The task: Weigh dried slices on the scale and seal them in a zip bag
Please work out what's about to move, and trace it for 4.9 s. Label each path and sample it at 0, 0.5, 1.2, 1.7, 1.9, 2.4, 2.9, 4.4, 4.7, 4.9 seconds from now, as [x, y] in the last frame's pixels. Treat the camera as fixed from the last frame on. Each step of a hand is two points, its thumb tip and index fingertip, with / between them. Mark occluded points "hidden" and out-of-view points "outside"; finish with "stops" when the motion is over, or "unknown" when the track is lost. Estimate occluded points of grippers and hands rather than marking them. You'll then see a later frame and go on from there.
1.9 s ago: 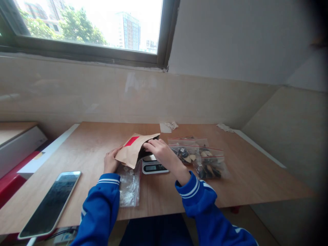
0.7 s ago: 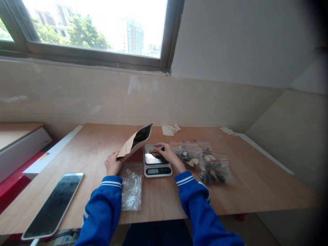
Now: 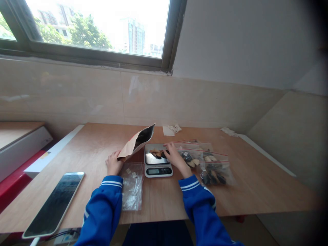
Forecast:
brown paper pouch with red label: [136, 143] [137, 143] [137, 144] [137, 143] [138, 144] [137, 144] [138, 144] [140, 153] [144, 158] [143, 158]
right hand: [166, 149]/[163, 147] [161, 137]/[159, 140] [173, 164]/[168, 155] [171, 155]/[168, 153] [164, 157]/[161, 154] [159, 154]/[155, 151] [158, 156]/[156, 151] unknown

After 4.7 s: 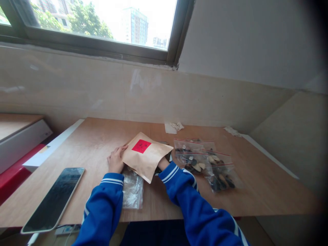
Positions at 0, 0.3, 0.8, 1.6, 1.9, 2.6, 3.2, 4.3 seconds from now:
brown paper pouch with red label: [145, 155] [144, 156] [141, 151] [138, 146] [135, 136] stops
bunch of brown dried slices: hidden hidden hidden [161, 156] [160, 152] [154, 150] [157, 151] [157, 151]

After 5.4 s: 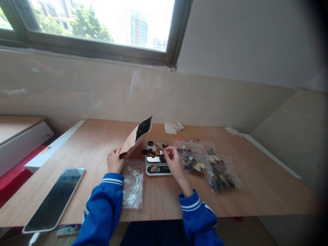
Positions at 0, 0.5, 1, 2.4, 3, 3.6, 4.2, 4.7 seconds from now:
brown paper pouch with red label: [136, 137] [136, 137] [131, 134] [126, 130] stops
clear zip bag with red seal: [133, 185] [133, 185] [133, 185] [133, 185] [133, 185] [133, 185] [133, 187] [138, 179]
left hand: [124, 154]/[122, 149] [124, 155]/[122, 149] [125, 152]/[120, 149] [117, 152]/[110, 149] [126, 158]/[128, 159] [134, 164]/[136, 165] [141, 186]/[141, 174] [137, 174]/[139, 161]
right hand: [165, 152]/[165, 151] [156, 174]/[153, 170] [159, 160]/[156, 157] [179, 170]/[181, 167] [171, 151]/[172, 152] [181, 159]/[176, 159] [186, 160]/[181, 160] [147, 179]/[143, 178]

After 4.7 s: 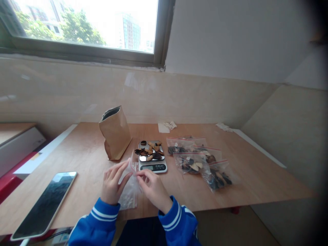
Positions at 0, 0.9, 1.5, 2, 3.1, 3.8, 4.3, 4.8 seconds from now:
clear zip bag with red seal: [128, 179] [116, 181] [127, 162] [125, 164] stops
bunch of brown dried slices: [151, 152] [151, 152] [151, 152] [150, 151] [147, 149] [145, 150] [146, 149] [145, 142]
left hand: [129, 174]/[129, 161] [99, 175]/[99, 167] [117, 154]/[119, 150] [112, 158]/[114, 155] [113, 158]/[115, 155] [111, 159]/[114, 155] [112, 158]/[115, 155] [116, 158]/[118, 154]
right hand: [138, 179]/[134, 178] [134, 181]/[136, 185] [161, 156]/[160, 148] [158, 156]/[156, 148] [147, 145]/[144, 140] [140, 151]/[137, 145] [142, 152]/[141, 150] [145, 137]/[142, 140]

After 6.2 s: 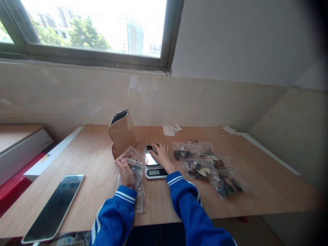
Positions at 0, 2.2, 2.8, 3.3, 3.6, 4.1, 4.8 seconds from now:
clear zip bag with red seal: [132, 169] [132, 170] [147, 170] [156, 175] [159, 180] [159, 182] [160, 185]
bunch of brown dried slices: [152, 149] [135, 173] [149, 173] [158, 180] [161, 183] [159, 186] [160, 187]
right hand: [151, 151]/[151, 146] [144, 158]/[145, 153] [159, 170]/[158, 165] [175, 170]/[166, 167] [180, 169]/[172, 166] [179, 171]/[172, 169] [182, 172]/[175, 172]

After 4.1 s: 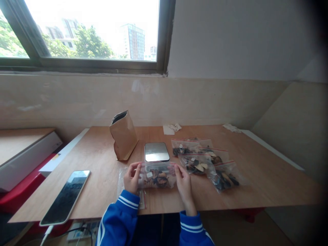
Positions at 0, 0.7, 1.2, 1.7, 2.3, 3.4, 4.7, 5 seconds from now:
left hand: [141, 165]/[141, 164] [141, 167]/[142, 167] [145, 169]/[144, 168] [145, 169]/[145, 167] [146, 169]/[145, 168] [149, 172]/[148, 172] [152, 173]/[151, 174] [153, 175]/[152, 173]
right hand: [176, 166]/[170, 164] [178, 167]/[173, 167] [173, 168]/[173, 168] [173, 169]/[172, 167] [171, 168]/[169, 168] [168, 170]/[166, 171] [164, 174]/[162, 171] [164, 174]/[163, 173]

